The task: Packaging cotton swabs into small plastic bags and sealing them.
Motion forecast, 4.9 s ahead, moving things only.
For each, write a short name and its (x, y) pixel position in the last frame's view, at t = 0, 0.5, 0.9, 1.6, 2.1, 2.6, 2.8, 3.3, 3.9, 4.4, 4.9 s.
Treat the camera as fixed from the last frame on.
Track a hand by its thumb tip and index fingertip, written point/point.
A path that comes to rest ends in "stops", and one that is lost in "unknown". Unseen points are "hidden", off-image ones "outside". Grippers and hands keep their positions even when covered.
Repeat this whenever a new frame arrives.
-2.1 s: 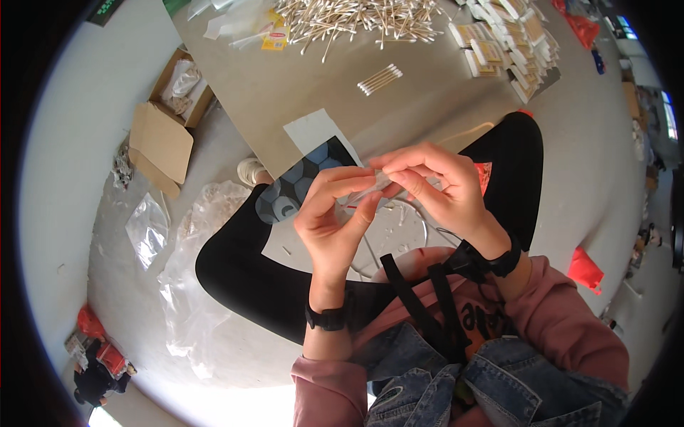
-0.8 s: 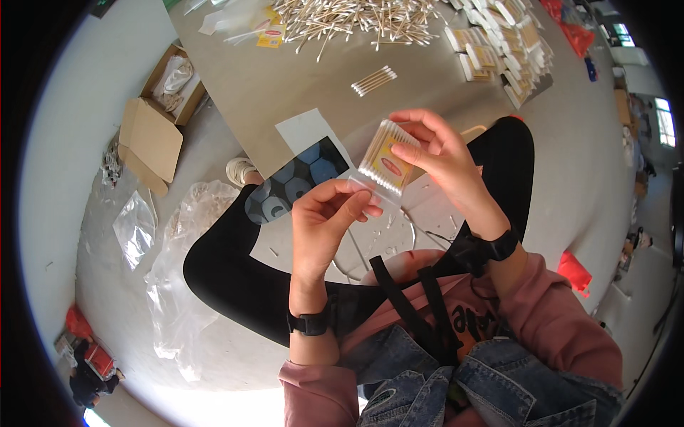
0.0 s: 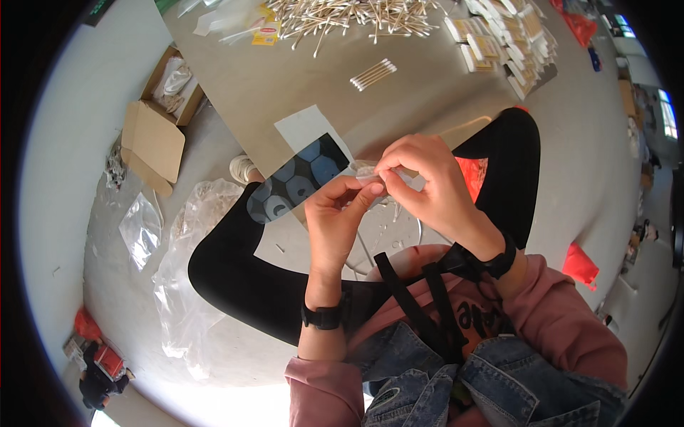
small clear bag of cotton swabs with yellow label: (370, 175) (384, 176) (383, 199) (374, 188) (377, 182) (384, 185) (384, 185) (386, 183) (389, 173) (391, 173) (384, 176)
left hand: (376, 186)/(375, 180) (354, 189)/(356, 190) (348, 146)/(376, 168) (334, 146)/(353, 181) (335, 144)/(351, 172) (346, 143)/(360, 169) (347, 143)/(360, 170) (349, 143)/(356, 168) (354, 138)/(353, 164) (354, 138)/(355, 163) (345, 137)/(357, 163)
right hand: (387, 174)/(386, 171) (409, 176)/(403, 171) (417, 205)/(411, 199) (413, 202)/(415, 193) (418, 189)/(417, 187) (418, 192)/(416, 187) (413, 192)/(415, 187) (415, 203)/(416, 196) (416, 193)/(417, 186) (419, 192)/(422, 186) (412, 199)/(416, 190)

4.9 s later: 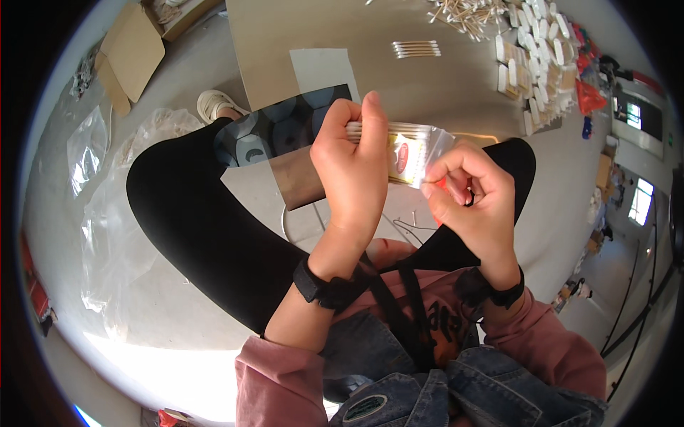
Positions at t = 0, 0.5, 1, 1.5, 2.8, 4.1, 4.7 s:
small clear bag of cotton swabs with yellow label: (404, 154) (397, 160) (400, 160) (402, 159) (406, 160) (404, 154) (384, 146)
wooden cotton swab: hidden hidden hidden hidden hidden (427, 183) (518, 183)
left hand: (375, 95)/(373, 129) (349, 99)/(363, 143) (358, 102)/(362, 137) (369, 101)/(367, 135) (367, 93)/(377, 133) (364, 92)/(372, 130) (335, 92)/(353, 127)
right hand: (424, 189)/(434, 180) (421, 199)/(437, 192) (428, 192)/(442, 186) (427, 191)/(439, 183) (431, 194)/(440, 189) (442, 189)/(452, 182) (554, 201)/(549, 198)

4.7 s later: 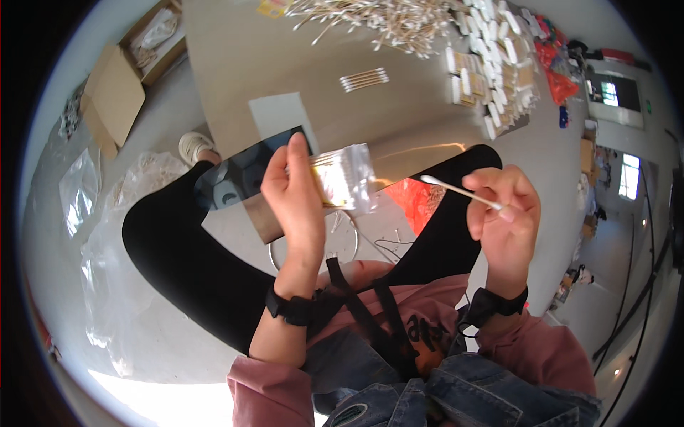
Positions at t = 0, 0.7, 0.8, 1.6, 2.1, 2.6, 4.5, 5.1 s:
small clear bag of cotton swabs with yellow label: (340, 178) (299, 184) (295, 184) (311, 171) (320, 174) (323, 175) (353, 165) (352, 167)
wooden cotton swab: hidden hidden (364, 85) (391, 162) (361, 192) (330, 203) hidden hidden
left hand: (291, 135)/(310, 165) (253, 143)/(273, 168) (249, 143)/(269, 167) (262, 135)/(282, 165) (271, 130)/(286, 166) (277, 130)/(292, 162) (344, 175)/(346, 153) (339, 167)/(341, 155)
right hand: (506, 204)/(503, 202) (419, 108)/(418, 100) (391, 94)/(389, 89) (408, 155)/(403, 152) (396, 188)/(394, 185) (372, 198)/(373, 193) (368, 166)/(362, 150) (363, 161)/(358, 159)

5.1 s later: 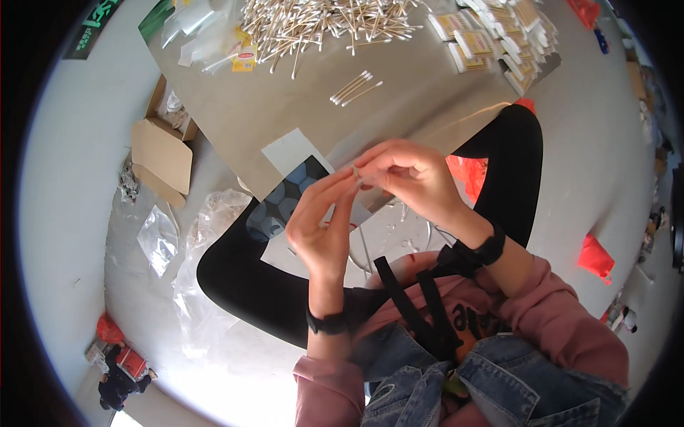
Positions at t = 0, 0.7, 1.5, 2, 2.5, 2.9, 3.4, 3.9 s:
small clear bag of cotton swabs with yellow label: (361, 181) (364, 193) (368, 200) (433, 321) (448, 345) (456, 344) (455, 357) (449, 342)
left hand: (350, 185)/(348, 174) (346, 194)/(348, 185) (351, 200)/(351, 190) (417, 316)/(412, 310) (456, 321)/(454, 327) (424, 342)/(421, 349) (448, 341)/(438, 327) (432, 305)/(452, 288)
right hand: (369, 174)/(364, 173) (372, 180)/(365, 173) (378, 192)/(370, 186) (454, 310)/(448, 298) (477, 333)/(482, 330) (488, 336)/(491, 331) (478, 338)/(478, 336) (455, 341)/(443, 351)

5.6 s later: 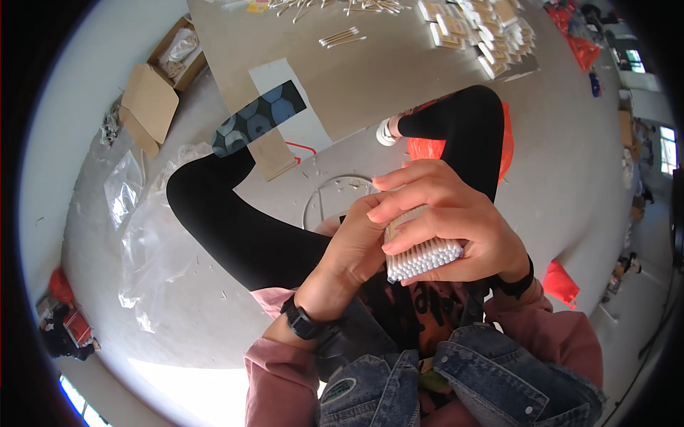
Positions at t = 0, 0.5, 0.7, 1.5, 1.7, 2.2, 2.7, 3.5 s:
small clear bag of cotton swabs with yellow label: (420, 248) (354, 166) (357, 120) (323, 109) (325, 110) (326, 112) (320, 111) (320, 111)
left hand: (396, 191)/(424, 195) (331, 145)/(334, 142) (341, 131)/(332, 118) (304, 118)/(309, 108) (302, 117)/(307, 108) (302, 113)/(309, 109) (299, 121)/(298, 113) (318, 124)/(307, 104)
right hand: (406, 278)/(396, 250) (384, 226)/(366, 180) (354, 136)/(347, 106) (342, 101)/(340, 101) (341, 102)/(339, 104) unknown

